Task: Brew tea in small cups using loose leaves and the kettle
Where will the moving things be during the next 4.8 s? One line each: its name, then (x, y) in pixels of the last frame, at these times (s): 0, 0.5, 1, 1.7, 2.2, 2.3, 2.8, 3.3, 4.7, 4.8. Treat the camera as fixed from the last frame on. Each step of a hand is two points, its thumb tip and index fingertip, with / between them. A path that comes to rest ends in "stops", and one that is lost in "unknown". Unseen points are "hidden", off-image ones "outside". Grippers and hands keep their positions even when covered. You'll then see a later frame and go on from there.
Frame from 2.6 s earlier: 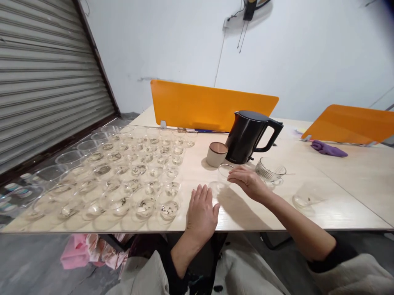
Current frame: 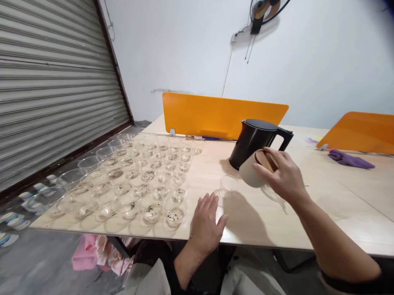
beige ceramic tea canister: (254, 170) (234, 216) (233, 214) (240, 215) stops
round wooden lid: (265, 162) (243, 211) (240, 209) (283, 200) (272, 212) (268, 210) stops
long gold spoon: (294, 186) (294, 186) (294, 186) (294, 186) (294, 186) (294, 186) (291, 185) (300, 193) (257, 210) (255, 213)
left hand: (224, 214)/(218, 197) (241, 239)/(230, 196) (247, 231)/(232, 196) (246, 237)/(230, 200) (245, 236)/(229, 199) (244, 235)/(228, 199) (244, 237)/(227, 199) (244, 236)/(229, 200) stops
right hand: (253, 164)/(260, 149) (231, 217)/(234, 192) (228, 215)/(233, 191) (268, 201)/(271, 185) (271, 205)/(278, 196) (286, 197)/(296, 193) (300, 181)/(295, 184) (317, 197)/(310, 196) (266, 207)/(261, 210) (260, 211)/(256, 215)

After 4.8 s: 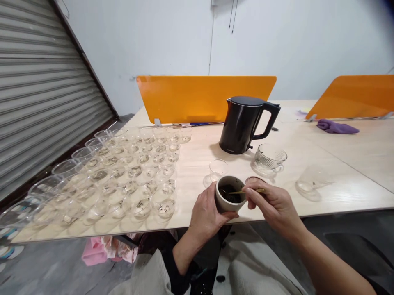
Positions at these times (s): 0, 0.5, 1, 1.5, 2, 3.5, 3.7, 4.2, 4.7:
round wooden lid: (253, 183) (253, 183) (253, 183) (253, 183) (253, 183) (253, 183) (256, 187) (249, 183) (226, 192)
long gold spoon: (243, 193) (251, 184) (253, 172) (235, 162) (237, 161) (285, 159) stops
right hand: (248, 190)/(245, 194) (267, 176)/(262, 179) (270, 166)/(267, 168) (242, 158)/(241, 160) (246, 159)/(243, 160) (266, 184)/(268, 172) (249, 191)/(250, 176) (242, 187)/(239, 165) (222, 201)/(217, 178)

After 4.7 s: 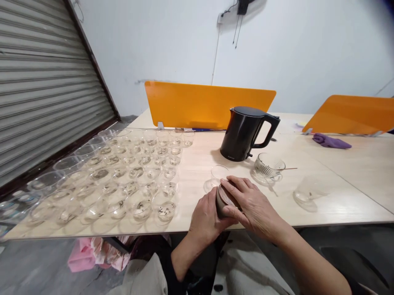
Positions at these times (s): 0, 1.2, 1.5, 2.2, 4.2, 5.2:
beige ceramic tea canister: (224, 204) (225, 149) (215, 155) (212, 157) stops
round wooden lid: (228, 197) (228, 139) (217, 147) (213, 149) stops
black electric kettle: (244, 133) (244, 133) (244, 133) (244, 133) (244, 134) (281, 113)
left hand: (239, 216)/(222, 186) (238, 223)/(227, 202) (237, 221)/(228, 202) (224, 208)/(221, 191) (211, 199)/(205, 181) (210, 195)/(205, 180)
right hand: (223, 206)/(219, 184) (221, 146)/(221, 131) (212, 155)/(209, 143) (217, 150)/(215, 139) (263, 122)/(267, 126) (328, 95)/(343, 102)

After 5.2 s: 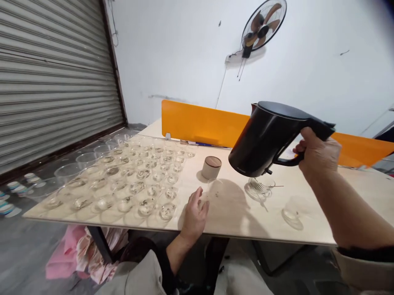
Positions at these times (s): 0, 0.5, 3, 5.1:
black electric kettle: (268, 139) hidden (281, 165) (242, 154)
left hand: (206, 201)/(203, 188) (245, 229)/(235, 199) (227, 211)/(230, 201) (211, 208)/(209, 193)

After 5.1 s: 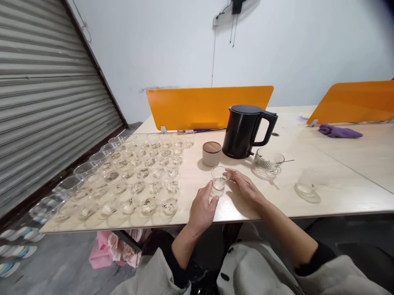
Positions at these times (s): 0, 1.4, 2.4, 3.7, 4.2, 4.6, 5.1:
left hand: (215, 196)/(213, 181) (210, 190)/(202, 178) stops
right hand: (235, 172)/(224, 169) (230, 185)/(231, 173) unknown

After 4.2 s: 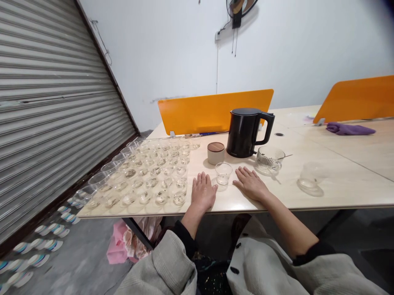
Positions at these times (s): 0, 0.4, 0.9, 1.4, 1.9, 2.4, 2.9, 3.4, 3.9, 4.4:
long gold spoon: (281, 157) (281, 157) (281, 157) (276, 160) (289, 148) (236, 163) (227, 169) stops
right hand: (234, 180)/(235, 171) (233, 181)/(235, 171) (242, 175)/(243, 166) (280, 151)/(282, 154) (304, 144)/(304, 148) (243, 156)/(243, 159) (230, 160)/(230, 164) stops

